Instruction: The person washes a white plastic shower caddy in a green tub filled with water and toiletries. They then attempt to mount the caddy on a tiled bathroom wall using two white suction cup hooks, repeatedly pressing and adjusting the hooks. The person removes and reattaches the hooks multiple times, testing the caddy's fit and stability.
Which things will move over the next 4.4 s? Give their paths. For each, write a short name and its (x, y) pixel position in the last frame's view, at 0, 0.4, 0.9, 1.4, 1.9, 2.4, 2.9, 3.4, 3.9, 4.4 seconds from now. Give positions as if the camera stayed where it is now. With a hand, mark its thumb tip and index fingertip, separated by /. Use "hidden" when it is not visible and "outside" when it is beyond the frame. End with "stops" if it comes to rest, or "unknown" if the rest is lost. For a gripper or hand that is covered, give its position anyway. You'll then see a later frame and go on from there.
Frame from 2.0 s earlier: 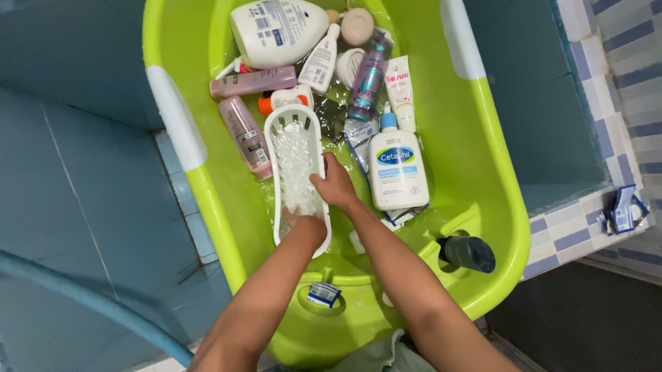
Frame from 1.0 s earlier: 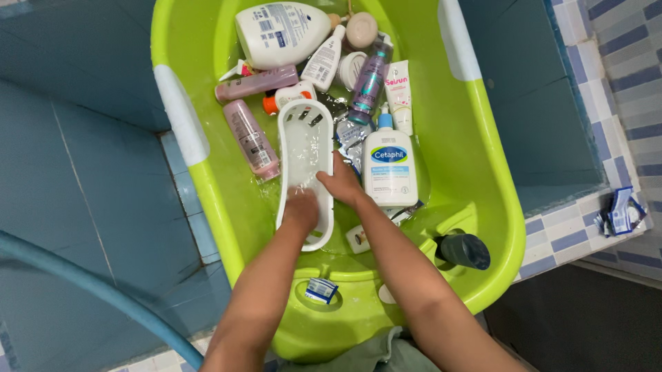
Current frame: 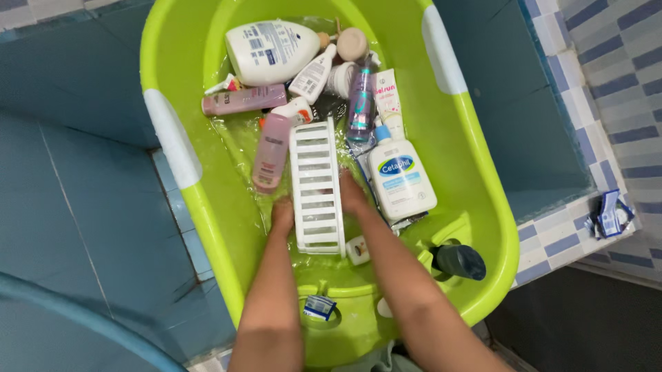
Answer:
white plastic shower caddy: (317, 187) (314, 189) (311, 185) (307, 183) (317, 188) (314, 193) (306, 193) (294, 160) (289, 133) (307, 177)
left hand: (290, 186)/(294, 193) (298, 161)/(285, 147) (285, 171)/(298, 167) (333, 211)/(332, 185) (328, 188)/(311, 171) (328, 202)/(321, 189) (260, 163)/(278, 157) (279, 161)/(303, 160) (272, 154)/(294, 148) (321, 182)/(317, 184)
right hand: (319, 196)/(333, 174) (325, 195)/(347, 181) (320, 176)/(323, 160) (298, 176)/(327, 147) (328, 166)/(333, 164) (337, 158)/(338, 168) (321, 192)/(315, 173) (313, 167)/(308, 146) (315, 153)/(313, 127) (325, 179)/(325, 155)

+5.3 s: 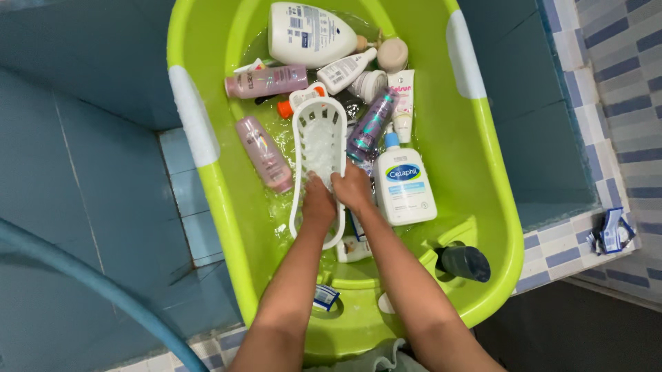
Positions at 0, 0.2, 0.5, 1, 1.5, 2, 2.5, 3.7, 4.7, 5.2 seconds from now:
white plastic shower caddy: (319, 172) (316, 173) (319, 170) (319, 157) (312, 158) (309, 158) (310, 159) (310, 161) (307, 163) (302, 168)
left hand: (329, 190)/(311, 169) (328, 189)/(306, 164) (331, 203)/(323, 196) (333, 181)/(305, 155) (330, 169)/(295, 141) (326, 171)/(294, 141) (323, 172)/(298, 141) (319, 170)/(300, 132) (314, 131)/(299, 97) (313, 146)/(283, 116)

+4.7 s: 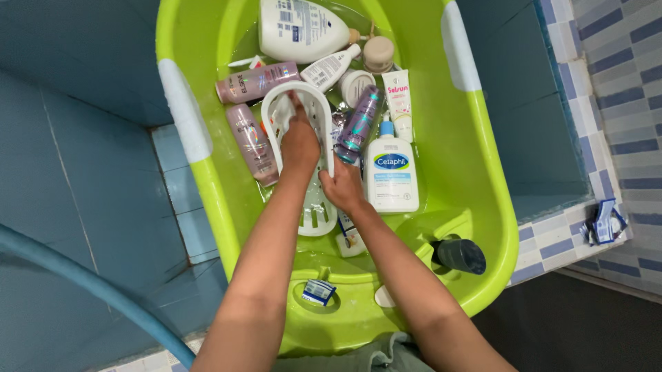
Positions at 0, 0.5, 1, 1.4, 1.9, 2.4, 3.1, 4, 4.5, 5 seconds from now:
white plastic shower caddy: (302, 158) (298, 163) (299, 181) (301, 183) (309, 174) (317, 144) (321, 173) (318, 125) (298, 105) (280, 118)
left hand: (308, 125)/(293, 91) (308, 141)/(277, 110) (311, 176)/(307, 177) (327, 235)/(323, 222) (330, 249)/(333, 241) (337, 185)/(333, 197) (300, 167)/(298, 170) (305, 145)/(309, 138) (303, 138)/(301, 121) (294, 160)/(284, 135)
right hand: (324, 172)/(324, 151) (320, 172)/(321, 147) (316, 180)/(314, 166) (317, 181)/(322, 166) (326, 167)/(325, 154) (336, 146)/(341, 118) (323, 153)/(349, 146) (340, 139)/(327, 134) (345, 108)/(337, 86) (341, 138)/(333, 146)

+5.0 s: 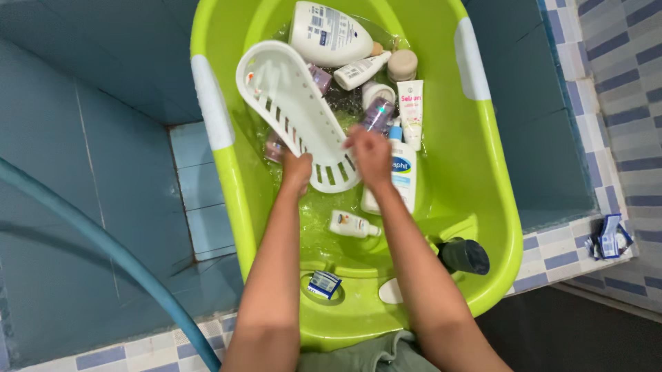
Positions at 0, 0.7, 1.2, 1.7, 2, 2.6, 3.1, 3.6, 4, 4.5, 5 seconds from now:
white plastic shower caddy: (298, 116) (320, 129) (316, 133) (347, 133) (324, 130) (342, 140) (337, 153) (326, 204) (347, 244) hidden hidden
left hand: (308, 157)/(300, 133) (317, 166)/(315, 153) (319, 158)/(313, 146) (336, 153)/(328, 134) (329, 158)/(317, 142) (324, 168)/(327, 148) (330, 148)/(305, 122) (325, 217)/(298, 170) (309, 298)/(285, 260) outside unknown
right hand: (355, 136)/(347, 144) (327, 182)/(329, 179) (329, 178)/(327, 144) (323, 164)/(351, 137) (315, 179)/(331, 149) (329, 168)/(326, 132) (330, 167)/(332, 163) (340, 212)/(348, 190) (298, 272)/(293, 237) outside unknown

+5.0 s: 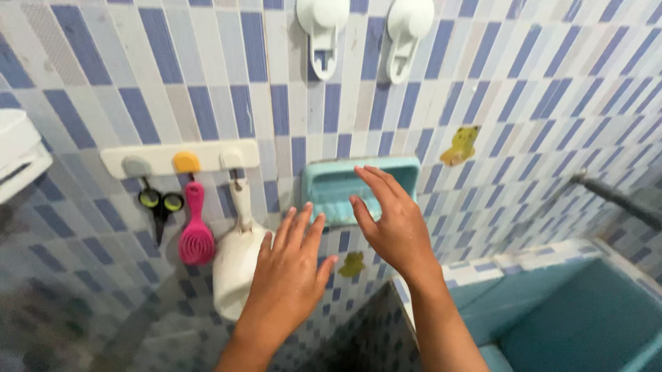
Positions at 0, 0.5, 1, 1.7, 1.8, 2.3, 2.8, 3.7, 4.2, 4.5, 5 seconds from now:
white suction cup hook: (409, 26) (278, 20) outside outside outside outside outside outside outside outside outside
left hand: (333, 260)/(319, 216) (235, 131)/(207, 77) (259, 79)/(214, 24) (253, 61)/outside (257, 57)/outside (266, 46)/outside (260, 46)/outside (124, 47)/(102, 30) (125, 1)/outside outside outside
right hand: (352, 199)/(358, 171) (260, 38)/(297, 4) outside outside outside outside outside outside outside outside outside

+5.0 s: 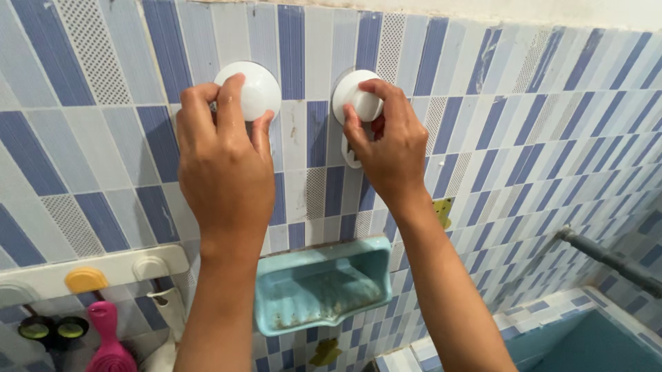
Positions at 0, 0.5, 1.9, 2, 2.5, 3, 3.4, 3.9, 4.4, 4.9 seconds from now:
white suction cup hook: (359, 103) (359, 91) (358, 89) (353, 84) (352, 79) (353, 86) (354, 87) (358, 86) (361, 94) (359, 93)
left hand: (268, 116)/(235, 78) (269, 115)/(237, 79) (364, 119)/(340, 81) (363, 116)/(340, 80) (359, 123)/(334, 88) (362, 130)/(337, 93) (362, 132)/(336, 104) (366, 135)/(337, 105) (366, 154)/(343, 124) (374, 147)/(325, 100)
right hand: (345, 108)/(365, 90) (342, 100)/(366, 77) (339, 93)/(365, 81) (344, 99)/(370, 90) (344, 77)/(369, 77) (363, 108)/(360, 101) (350, 106)/(368, 95) (363, 116)/(356, 94) (357, 116)/(370, 73) (365, 121)/(363, 76)

